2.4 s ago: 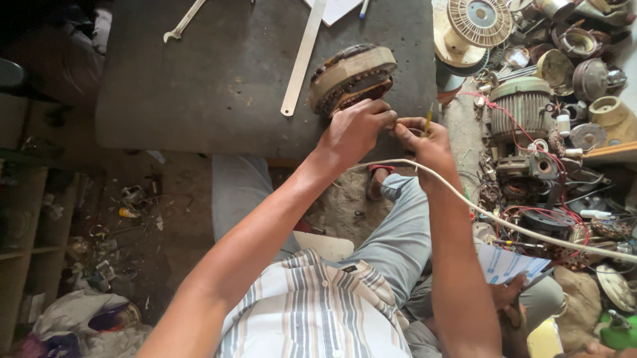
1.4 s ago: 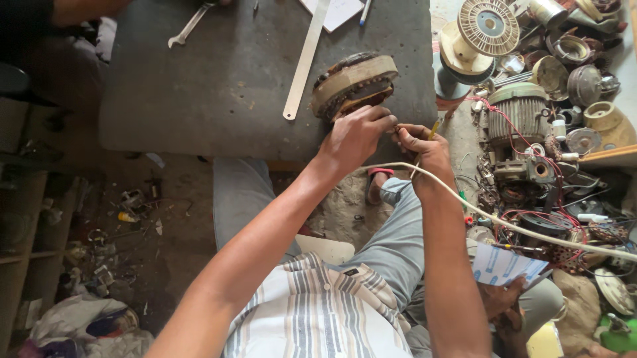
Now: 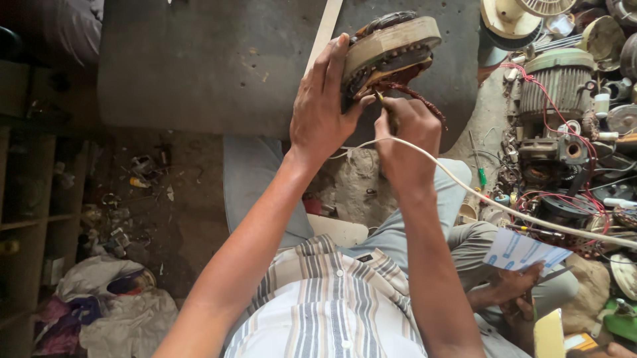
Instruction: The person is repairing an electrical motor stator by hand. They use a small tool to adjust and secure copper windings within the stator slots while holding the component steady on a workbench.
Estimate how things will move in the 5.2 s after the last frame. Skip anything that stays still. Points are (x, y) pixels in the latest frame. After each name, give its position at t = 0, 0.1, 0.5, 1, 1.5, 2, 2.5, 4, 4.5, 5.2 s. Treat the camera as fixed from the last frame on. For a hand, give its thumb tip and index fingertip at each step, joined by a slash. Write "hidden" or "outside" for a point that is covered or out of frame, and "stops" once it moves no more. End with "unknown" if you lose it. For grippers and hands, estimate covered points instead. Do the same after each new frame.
round motor stator with copper windings: (390, 56) (390, 56) (389, 53) (385, 49) (384, 51) (380, 40) (382, 39) (377, 42) (379, 46) (376, 47)
small yellow-handled tool: (387, 112) (384, 110) (386, 113) (377, 108) (384, 112) (375, 103) (386, 103) (381, 91) (447, 98) (468, 101)
left hand: (372, 101)/(341, 37) (369, 99)/(341, 35) (368, 91)/(341, 31) (369, 92)/(347, 28) (369, 93)/(344, 28) (365, 82)/(338, 22) (363, 82)/(341, 15) (359, 86)/(338, 19) (361, 85)/(339, 19) (411, 121)/(422, 100)
right hand: (382, 112)/(386, 100) (380, 114)/(382, 101) (379, 104)/(384, 97) (374, 107)/(377, 95) (376, 107)/(381, 98) (373, 96)/(376, 84) (380, 96)/(383, 88) (374, 82)/(381, 75) (425, 83)/(430, 78) (437, 91)/(432, 91)

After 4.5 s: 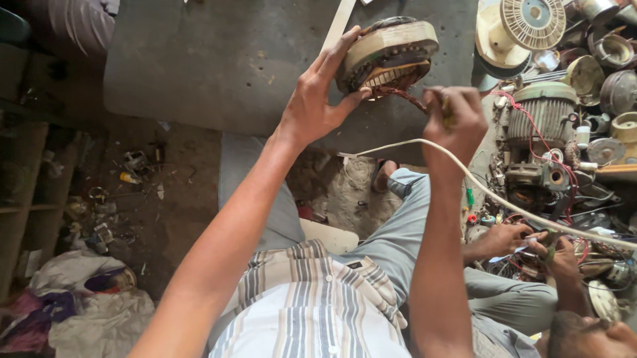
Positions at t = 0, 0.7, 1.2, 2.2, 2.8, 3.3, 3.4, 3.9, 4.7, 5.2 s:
small yellow-handled tool: (448, 112) (466, 118) (453, 141) (450, 140) (446, 135) (430, 158) (440, 154) (437, 139) (439, 134) (440, 132)
left hand: (368, 94)/(353, 29) (413, 131)/(425, 112) (406, 109)/(427, 97) (423, 122)/(437, 113) (407, 114)/(440, 103) (423, 118)/(437, 105) (427, 118)/(438, 105) (427, 122)/(432, 114) (423, 117)/(433, 111) (419, 122)/(434, 115)
right hand: (428, 97)/(433, 93) (438, 106)/(433, 106) (438, 123)/(432, 115) (442, 110)/(433, 111) (434, 117)/(426, 110) (431, 125)/(427, 115) (433, 121)/(430, 113) (434, 121)/(441, 122) (429, 128)/(443, 111) (437, 131)/(439, 117)

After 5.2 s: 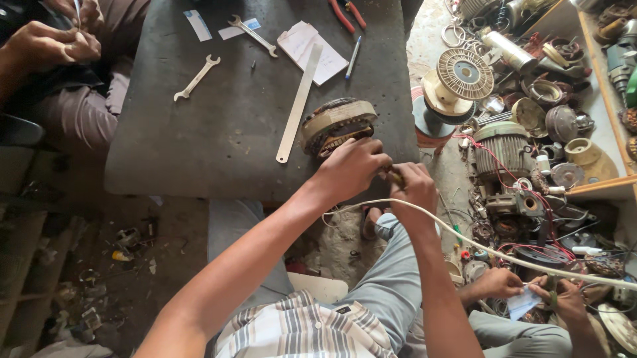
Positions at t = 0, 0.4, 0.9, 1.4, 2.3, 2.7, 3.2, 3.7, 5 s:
small yellow-handled tool: (396, 178) (410, 179) (385, 166) (350, 169) (343, 168) (340, 166) (338, 162) (342, 163) (345, 163)
left hand: (375, 173)/(386, 165) (370, 177)/(387, 164) (337, 166)/(307, 116) (333, 162)/(311, 113) stops
right hand: (394, 178)/(393, 166) (392, 182)/(397, 174) (380, 165)/(381, 143) (345, 168)/(347, 158) (339, 168)/(341, 165) (338, 168)/(341, 163) (337, 167)/(339, 161) (345, 167)/(346, 164) (348, 169)/(346, 168)

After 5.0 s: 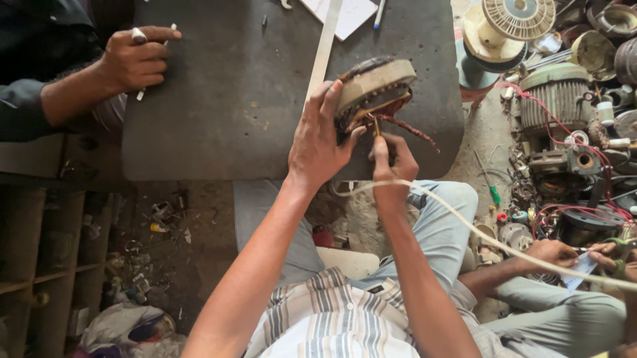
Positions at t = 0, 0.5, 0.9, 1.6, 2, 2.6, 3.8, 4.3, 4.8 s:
small yellow-handled tool: (377, 131) (373, 127) (387, 129) (439, 113) (442, 106) (399, 150) (432, 141) (417, 141) (411, 138)
right hand: (382, 139)/(379, 137) (369, 126)/(377, 110) (376, 130)/(378, 123) (418, 111)/(426, 107) (413, 111)/(431, 100) (398, 141)/(402, 122) (421, 151)/(409, 123) (412, 148)/(406, 121) (406, 140)/(406, 124)

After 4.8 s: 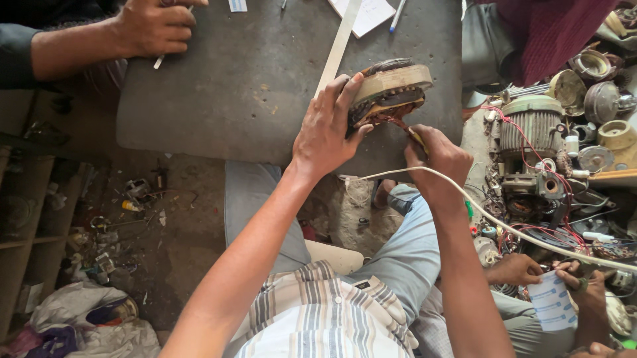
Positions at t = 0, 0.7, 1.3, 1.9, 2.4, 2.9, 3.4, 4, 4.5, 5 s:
small yellow-handled tool: (418, 141) (430, 140) (456, 148) (419, 139) (430, 142) (440, 147) (437, 138) (423, 162) (418, 151) (394, 146)
right hand: (413, 142)/(415, 127) (412, 130)/(414, 130) (436, 133)/(448, 127) (419, 140)/(420, 123) (413, 144)/(424, 122) (416, 156)/(416, 131) (420, 136)/(412, 129) (421, 150)/(430, 133) (409, 139)/(416, 143) (390, 146)/(393, 125)

